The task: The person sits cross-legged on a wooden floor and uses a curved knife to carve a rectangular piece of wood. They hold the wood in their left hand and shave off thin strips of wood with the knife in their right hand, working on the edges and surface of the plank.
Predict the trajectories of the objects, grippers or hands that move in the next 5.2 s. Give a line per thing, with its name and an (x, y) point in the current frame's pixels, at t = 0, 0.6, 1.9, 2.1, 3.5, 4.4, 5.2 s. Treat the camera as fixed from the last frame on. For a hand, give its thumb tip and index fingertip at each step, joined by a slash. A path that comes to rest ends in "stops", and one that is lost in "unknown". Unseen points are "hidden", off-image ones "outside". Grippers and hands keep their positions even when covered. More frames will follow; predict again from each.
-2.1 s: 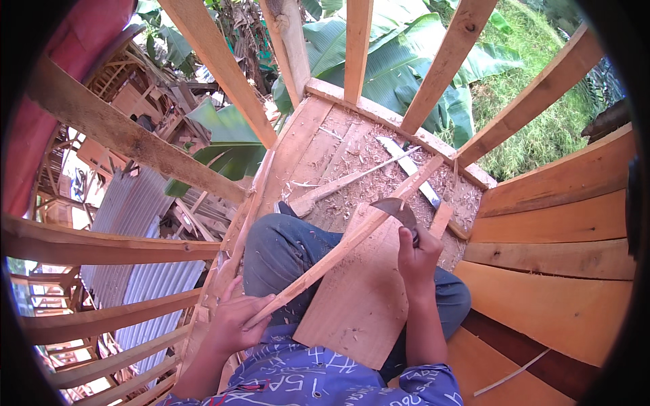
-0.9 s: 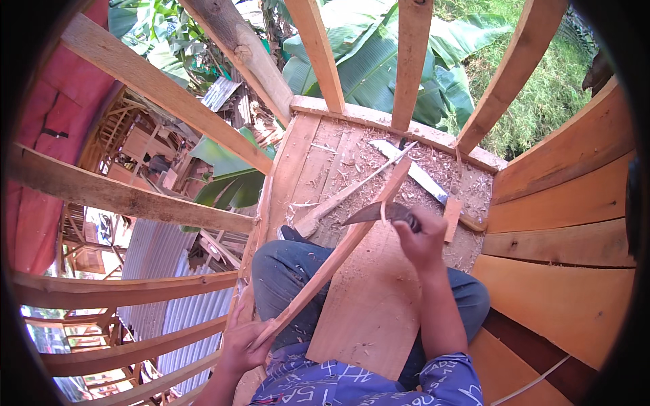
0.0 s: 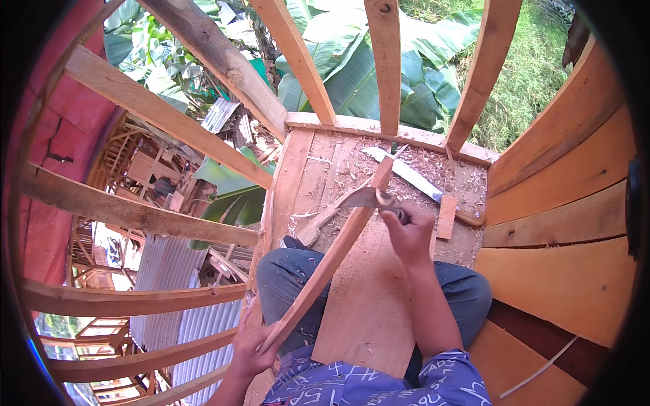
wooden plank with carved edges: (333, 258) (330, 258) (341, 258) (350, 272) (358, 287) (341, 288) (377, 308)
curved knife: (378, 200) (363, 227) (394, 208) (486, 172) (439, 225) (416, 284) (467, 253)
left hand: (279, 341)/(278, 336) (278, 343)/(278, 337) (289, 349)/(288, 331) (290, 352)/(290, 336) (335, 367)/(314, 330) (308, 340)/(305, 334) (322, 362)/(315, 357)
right hand: (366, 225)/(392, 231) (381, 223)/(399, 234) (393, 214)/(424, 225) (471, 183)/(468, 212) (407, 249)/(416, 239) (413, 296)/(417, 309) (448, 271)/(457, 283)

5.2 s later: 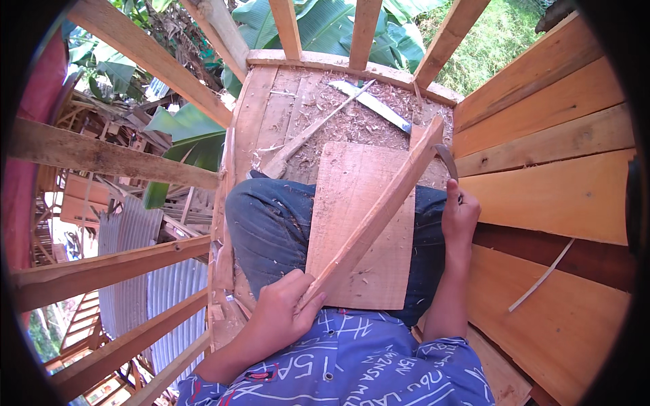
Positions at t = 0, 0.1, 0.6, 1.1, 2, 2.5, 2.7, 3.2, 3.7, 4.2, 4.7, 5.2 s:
wooden plank with carved edges: (374, 221) (369, 217) (377, 215) (372, 216) (369, 209) (367, 227) (366, 221) (366, 224) (365, 227) (369, 226) (366, 226) (367, 220)
curved knife: (451, 168) (425, 192) (460, 168) (423, 163) (364, 251) (445, 196) (360, 255) (362, 251) (370, 247) (382, 227) (377, 214) (443, 152)
left hand: (322, 295)/(312, 291) (321, 292)/(312, 290) (318, 302)/(310, 299) (321, 305)/(311, 305) (312, 304)/(306, 296) (316, 312)/(309, 308) (314, 310)/(308, 304) (315, 314)/(310, 305) (315, 317)/(310, 306) (313, 318)/(307, 307) (312, 314)/(304, 305) (309, 312)/(301, 305)
right hand: (436, 183)/(441, 201) (417, 204)/(431, 219) (446, 181)/(449, 205) (434, 166)/(442, 193) (368, 259)/(396, 263) (435, 210)/(450, 230) (371, 255)/(401, 259) (377, 248)/(405, 254) (383, 245)/(410, 251) (393, 230)/(417, 242) (388, 221)/(417, 233) (436, 169)/(444, 198)

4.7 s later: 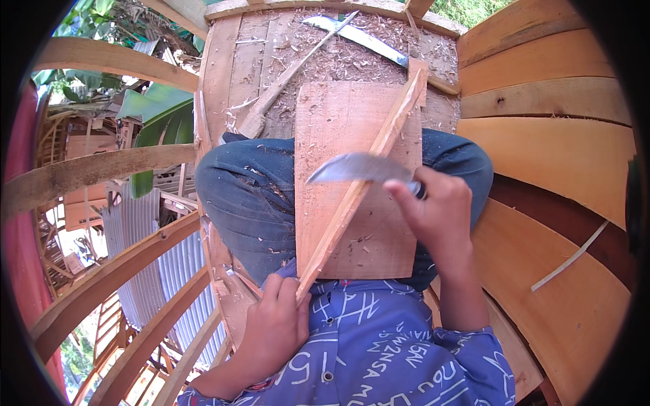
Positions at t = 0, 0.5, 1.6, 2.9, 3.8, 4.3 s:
wooden plank with carved edges: (364, 185) (364, 177) (356, 174) (356, 172) (353, 169) (341, 174)
curved knife: (376, 170) (454, 89) (415, 117) (446, 84) (443, 86) (367, 144)
left hand: (308, 298)/(297, 289) (304, 297)/(294, 290) (299, 292)/(290, 284) (295, 291)/(290, 274) (296, 288)/(287, 278) (295, 287)/(283, 279)
right hand: (391, 180)/(427, 191) (448, 111)/(458, 146) (406, 131)/(428, 159) (425, 112)/(430, 135) (432, 105)/(436, 128) (380, 144)/(401, 157)

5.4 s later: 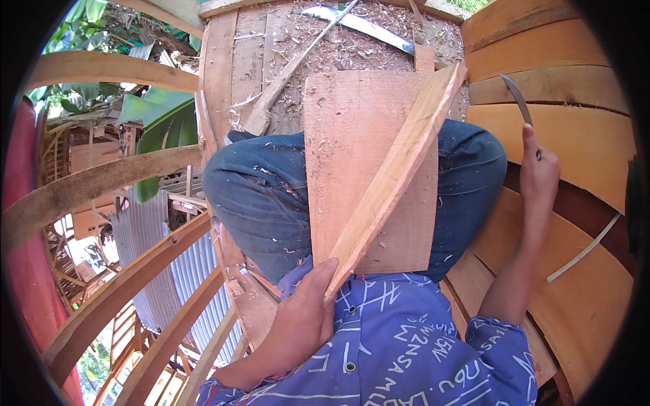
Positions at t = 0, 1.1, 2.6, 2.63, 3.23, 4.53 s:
wooden plank with carved edges: (394, 175) (399, 183) (363, 151) (367, 151) (361, 181) (350, 167)
curved knife: (522, 108) (475, 103) (464, 112) (464, 111) (442, 174) (417, 179)
left hand: (329, 299)/(331, 259) (328, 304)/(337, 255) (316, 279)/(313, 241) (320, 278)/(317, 240) (343, 271)/(343, 219) (332, 267)/(313, 201)
right hand: (515, 127)/(523, 168) (473, 116)/(493, 144) (453, 129)/(458, 151) (454, 130)/(459, 152) (438, 191)/(447, 204) (448, 176)/(454, 187)

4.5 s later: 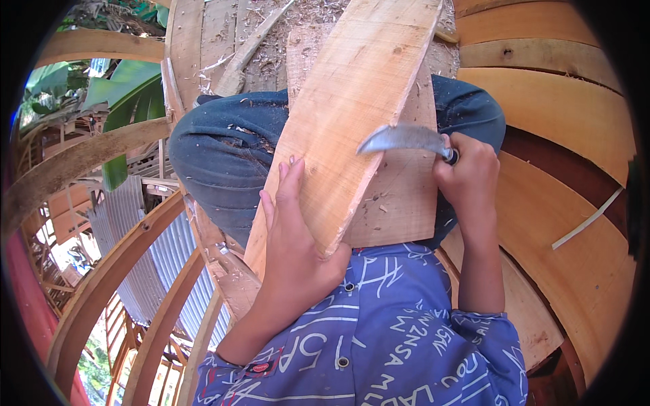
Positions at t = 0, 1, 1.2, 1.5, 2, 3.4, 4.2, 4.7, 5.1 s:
wooden plank with carved edges: (343, 122) (341, 118) (336, 121) (346, 119) (351, 120) (313, 136) (344, 122) (337, 117) (337, 117)
curved knife: (414, 139) (395, 150) (411, 104) (481, 62) (507, 47) (450, 13) (479, 30) (469, 26) (464, 25)
wide flat wooden board: (396, 183) (396, 183) (396, 183) (396, 183) (396, 183) (395, 184) (432, 187) (418, 166) (421, 164)
left hand: (326, 241)/(300, 163) (323, 242)/(289, 157) (332, 237)/(291, 156) (331, 240)/(290, 158) (333, 241)/(295, 159) (324, 290)/(310, 248) (345, 248)/(363, 201) (290, 197)/(248, 148) (278, 205)/(251, 184)
right hand: (449, 136)/(454, 148) (438, 145)/(443, 143) (444, 107)/(451, 111) (476, 93)/(481, 104) (501, 68)/(506, 80) (425, 34)/(432, 54) (449, 32)/(437, 42) (439, 35)/(430, 42) (436, 35)/(428, 41)

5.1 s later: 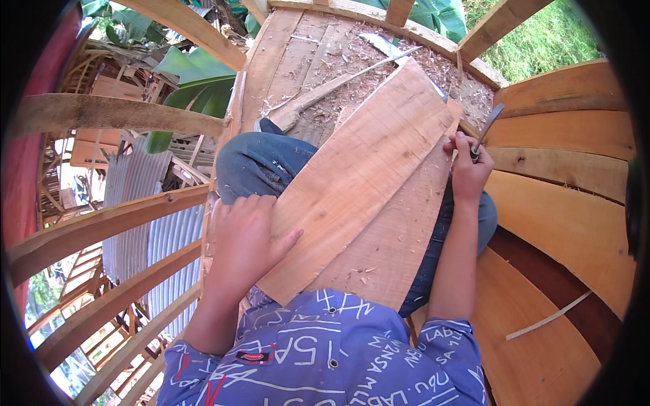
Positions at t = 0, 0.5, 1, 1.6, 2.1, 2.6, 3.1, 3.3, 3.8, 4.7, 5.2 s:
wooden plank with carved edges: (355, 181) (369, 180) (382, 179) (389, 174) (390, 173) (392, 173) (389, 174) (388, 172) (385, 172) (386, 174) (390, 174)
curved knife: (485, 130) (468, 136) (364, 200) (382, 184) (388, 183) (378, 198) (378, 188) (378, 185) (485, 171) (429, 169) (370, 196)
wide flat wooden board: (396, 231) (405, 255) stops
left hand: (287, 230)/(273, 205) (300, 243)/(297, 227) (312, 256)/(319, 223) (316, 257)/(319, 221) (321, 256)/(323, 224) (321, 254)/(322, 222) (320, 250)/(323, 221) (319, 249)/(324, 219) (319, 248)/(323, 219) (322, 250)/(324, 223) (325, 252)/(329, 231)
right hand: (459, 134)/(451, 138) (448, 137)/(447, 157) (364, 213)/(395, 221) (376, 197)/(418, 209) (383, 194)/(419, 208) (396, 250)/(383, 241) (388, 237)/(391, 221) (388, 236)/(393, 219) (460, 219)/(458, 210) (420, 222)/(428, 212) (394, 216)/(405, 215)

